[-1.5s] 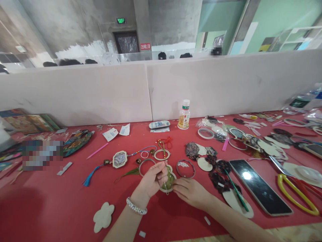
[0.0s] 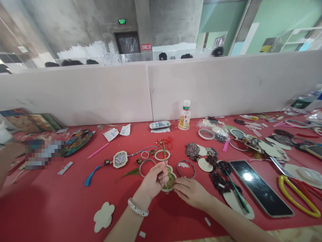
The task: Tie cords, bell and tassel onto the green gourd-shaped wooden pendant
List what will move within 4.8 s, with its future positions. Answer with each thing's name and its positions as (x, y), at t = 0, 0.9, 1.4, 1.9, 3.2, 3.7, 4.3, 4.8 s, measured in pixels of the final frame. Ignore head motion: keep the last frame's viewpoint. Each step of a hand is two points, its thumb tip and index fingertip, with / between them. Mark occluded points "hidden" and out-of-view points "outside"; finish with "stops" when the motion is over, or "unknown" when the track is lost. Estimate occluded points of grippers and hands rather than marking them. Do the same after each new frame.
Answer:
green gourd-shaped wooden pendant: (169, 180) (170, 180) (171, 179) (171, 179) (171, 178) (171, 178) (172, 177) (173, 175)
left hand: (165, 164)/(163, 169) (167, 164)/(165, 171) (170, 166)/(171, 171) (169, 167)/(171, 170) (169, 168)/(168, 173) (170, 170)/(171, 172) (172, 171)/(173, 174) (173, 170)/(174, 172)

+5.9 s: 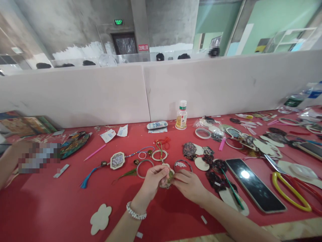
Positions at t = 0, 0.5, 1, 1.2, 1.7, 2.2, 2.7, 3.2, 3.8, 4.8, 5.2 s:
green gourd-shaped wooden pendant: (168, 177) (167, 178) (165, 175) (165, 175) (168, 175) (165, 174) (163, 173) (163, 173) (160, 170) (166, 179) (166, 177)
left hand: (169, 169)/(170, 171) (168, 169)/(170, 170) (172, 175)/(175, 176) (173, 175)/(175, 176) (170, 170)/(172, 171) (170, 170)/(172, 172) (170, 169)/(171, 172) (170, 169)/(171, 174) (169, 169)/(171, 175) (171, 170)/(172, 170) (169, 173)/(171, 176)
right hand: (175, 182)/(171, 183) (175, 185)/(170, 184) (175, 185)/(170, 184) (175, 184)/(170, 184) (176, 182)/(172, 180) (176, 182)/(172, 181) (172, 191)/(169, 186) (176, 191)/(170, 186) (173, 190)/(170, 178) (178, 186)/(172, 175) (176, 187)/(171, 178)

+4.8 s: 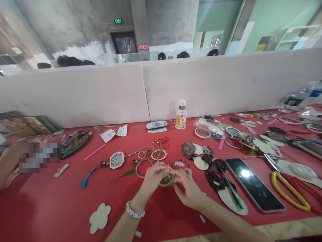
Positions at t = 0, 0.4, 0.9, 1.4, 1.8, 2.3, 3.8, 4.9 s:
green gourd-shaped wooden pendant: (165, 178) (165, 176) (163, 174) (164, 172) (165, 172) (164, 171) (164, 170) (163, 169)
left hand: (170, 170)/(171, 170) (168, 172)/(170, 176) (167, 176)/(168, 180) (171, 183)/(172, 186) (174, 187)/(177, 189) (170, 184)/(175, 185) (166, 177)/(164, 167) (161, 176)/(159, 170)
right hand: (177, 186)/(171, 174) (175, 187)/(170, 177) (174, 183)/(174, 177) (176, 179)/(178, 174) (176, 179)/(175, 176) (176, 182)/(174, 185) (171, 180)/(169, 180) (170, 186)/(166, 179)

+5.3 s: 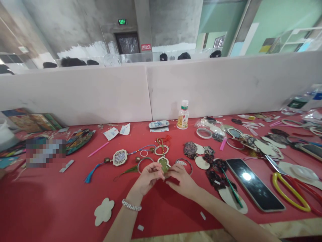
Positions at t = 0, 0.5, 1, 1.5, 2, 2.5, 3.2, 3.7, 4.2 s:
thin pale cord: hidden hidden hidden hidden hidden (172, 173) (177, 169) (180, 168) (174, 179)
left hand: (162, 174)/(161, 168) (162, 175)/(162, 167) (165, 176)/(159, 153) (165, 175)/(161, 155) (168, 178)/(165, 159) (169, 181)/(171, 172) (172, 178)/(174, 176) (171, 176)/(172, 176) (170, 174)/(170, 173)
right hand: (167, 182)/(165, 178) (168, 181)/(166, 181) (172, 177)/(169, 179) (174, 178)/(171, 175) (166, 184)/(166, 179) (172, 173)/(170, 174) (179, 168)/(175, 166) (187, 159)/(184, 158) (181, 187)/(181, 190)

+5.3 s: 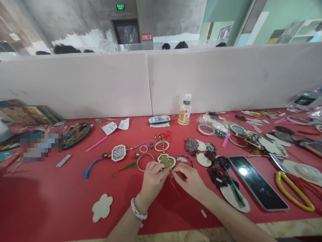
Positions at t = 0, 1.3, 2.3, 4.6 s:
thin pale cord: (173, 184) (173, 186) (175, 193) (177, 179)
left hand: (168, 171)/(172, 167) (169, 171)/(173, 169) (170, 176)/(172, 175) (169, 172)/(172, 173)
right hand: (175, 172)/(173, 176) (173, 173)/(175, 178) (177, 185)/(178, 190) unknown

